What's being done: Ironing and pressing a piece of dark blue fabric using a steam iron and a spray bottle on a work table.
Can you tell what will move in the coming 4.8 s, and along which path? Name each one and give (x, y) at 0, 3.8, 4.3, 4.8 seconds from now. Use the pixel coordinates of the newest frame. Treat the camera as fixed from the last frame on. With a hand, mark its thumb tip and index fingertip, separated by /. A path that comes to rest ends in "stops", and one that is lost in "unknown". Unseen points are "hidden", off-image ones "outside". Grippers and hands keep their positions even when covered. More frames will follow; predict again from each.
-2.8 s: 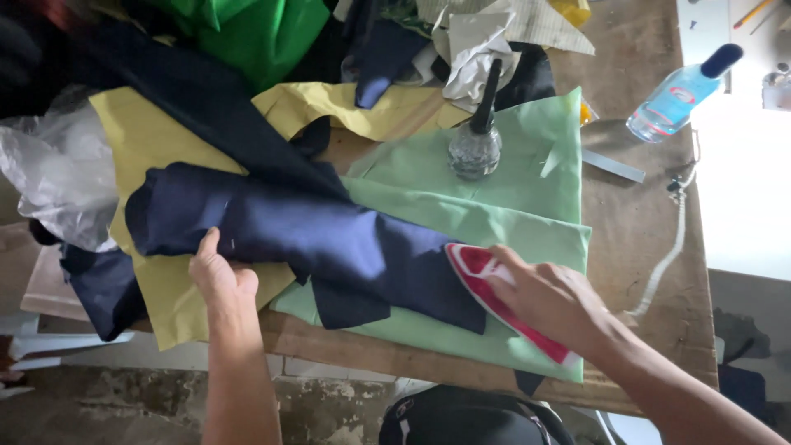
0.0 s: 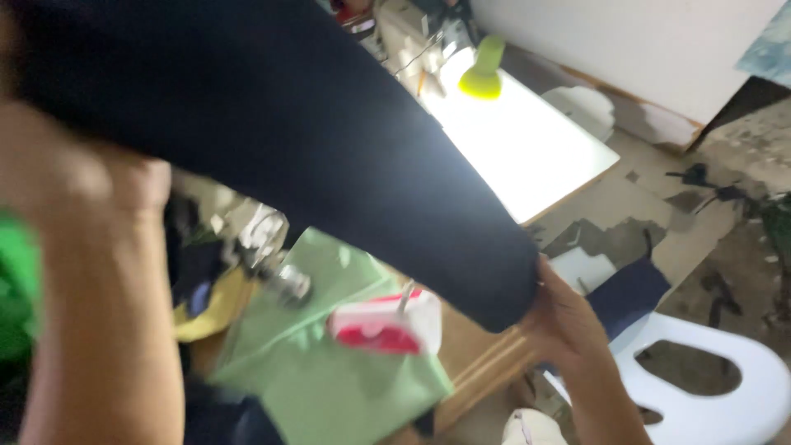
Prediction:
dark blue satin sleeve: (297, 142) (152, 292) stops
dark blue satin sleeve: (624, 297) (323, 398) outside outside
right hand: (546, 252)/(520, 249) outside (305, 406)/(295, 367) (327, 421)/(313, 411)

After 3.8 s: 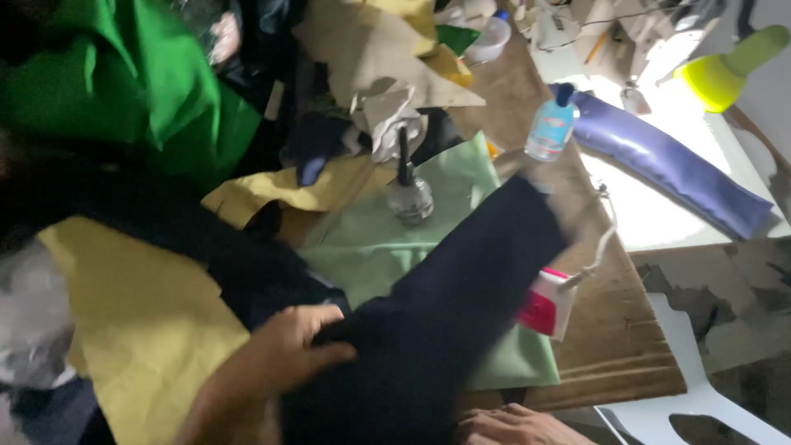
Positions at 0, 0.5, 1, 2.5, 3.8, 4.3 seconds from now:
dark blue satin sleeve: (426, 328) (276, 344) (230, 321) (222, 317) (201, 282) (218, 279)
left hand: (358, 356)/(350, 348) (258, 341)/(243, 344) (280, 346)/(270, 310) (131, 246)/(123, 240) (281, 334)/(281, 317) (417, 328)/(415, 328)
right hand: outside (386, 314)/(393, 272) (401, 340)/(391, 323) (454, 295)/(462, 293) (419, 322)/(410, 321) (448, 337)/(439, 320)

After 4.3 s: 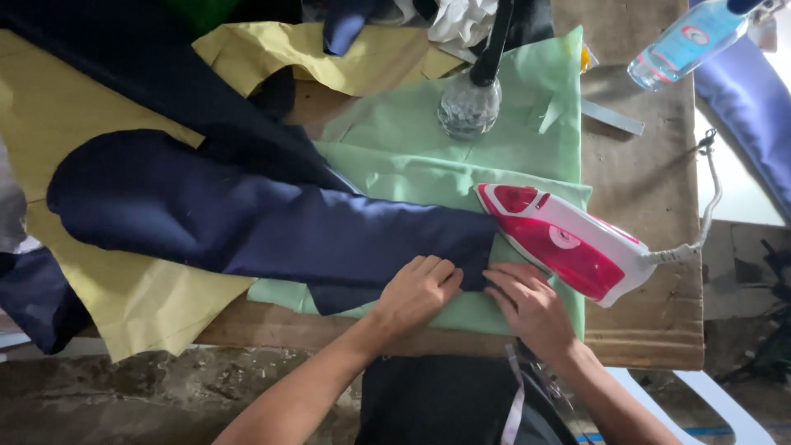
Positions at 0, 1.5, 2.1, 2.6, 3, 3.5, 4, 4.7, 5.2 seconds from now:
dark blue satin sleeve: (272, 222) (281, 230) (247, 222) stops
clear spray bottle with black nozzle: (472, 96) (472, 96) (472, 96) (472, 96) (472, 96) (472, 96) (472, 96) (550, 306) (518, 367)
large ragged navy fabric offcut: (185, 87) (185, 87) (147, 75) (104, 83) stops
left hand: (460, 279)/(457, 279) (449, 282)/(458, 236) (307, 173)/(312, 173) (404, 265)/(407, 213) (281, 193)/(270, 168) (405, 255)/(395, 205) (401, 262)/(388, 209) (453, 330)/(431, 280) (459, 340)/(435, 287)
right hand: (490, 290)/(483, 273) (460, 292)/(455, 268) (414, 273)/(427, 223) (413, 277)/(425, 229) (411, 272)/(424, 225) (402, 253)/(407, 210) (483, 143)/(541, 75) (535, 266)/(519, 230) (462, 323)/(470, 319)

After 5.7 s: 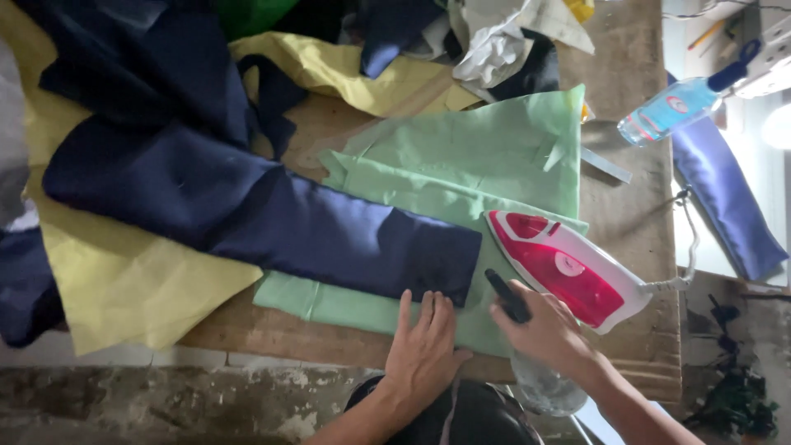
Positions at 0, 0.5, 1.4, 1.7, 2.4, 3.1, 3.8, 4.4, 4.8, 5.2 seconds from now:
pink and white steam iron: (569, 268) (569, 268) (536, 293) (468, 295) (448, 309) (464, 272) (468, 264) (466, 270) (464, 287) (449, 299)
dark blue satin sleeve: (266, 213) (266, 213) (266, 213) (266, 213) (277, 225) (272, 218) stops
clear spray bottle with black nozzle: (540, 365) (594, 216) (527, 154) stops
left hand: (468, 357)/(447, 301) (469, 356)/(453, 300) (477, 360)/(454, 304) (415, 337)/(400, 310) (299, 264)/(304, 273) (434, 300)/(400, 270) (437, 300)/(398, 270) (407, 312)/(357, 285) (360, 338)/(312, 317) (315, 333)/(283, 314)
right hand: (491, 308)/(495, 309) (611, 159)/(613, 143) (546, 273)/(521, 248) (471, 289)/(460, 254) (444, 304)/(428, 264) (451, 271)/(456, 233) (455, 259)/(462, 226) (445, 263)/(451, 233) (446, 279)/(442, 246) (435, 302)/(432, 272)

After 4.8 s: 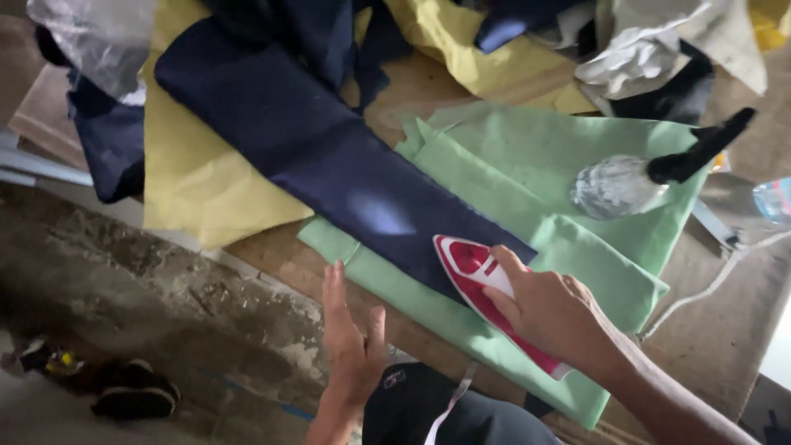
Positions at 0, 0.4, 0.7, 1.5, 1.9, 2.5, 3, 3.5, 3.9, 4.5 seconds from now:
pink and white steam iron: (501, 300) (482, 306) (478, 310) (494, 294) (518, 298) (528, 290) (546, 307) (575, 358) (501, 299) (522, 283)
left hand: (379, 307)/(341, 270) (338, 286)/(315, 257) (329, 207)/(303, 200) (391, 236)/(333, 221) (470, 281)/(444, 236) (465, 285)/(448, 239) (466, 282)/(448, 238) (445, 278)/(419, 234) (339, 223)/(286, 207) (421, 266)/(391, 224)
right hand: (483, 284)/(492, 249) (464, 302)/(472, 271) (470, 320)/(470, 273) (482, 284)/(492, 251) (513, 291)/(527, 255) (524, 285)/(537, 250) (537, 300)/(559, 271) (569, 341)/(579, 310) (479, 301)/(496, 269) (492, 276)/(504, 248)

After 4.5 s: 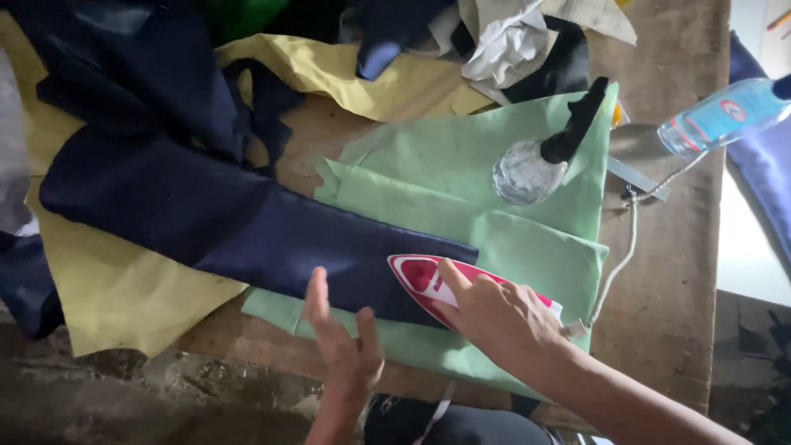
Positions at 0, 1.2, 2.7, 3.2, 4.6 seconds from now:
pink and white steam iron: (460, 297) (545, 336) (487, 287) (550, 319) (582, 324)
dark blue satin sleeve: (260, 229) (260, 229) (234, 223) (241, 219) (258, 234)
left hand: (362, 307)/(319, 277) (434, 285)/(409, 235) (416, 288)/(408, 291) (425, 290)/(418, 285) (233, 287)/(243, 289)
right hand: (428, 299)/(436, 265) (527, 325)/(537, 288) (455, 293)/(469, 261) (548, 308)/(537, 277) (487, 330)/(468, 306)

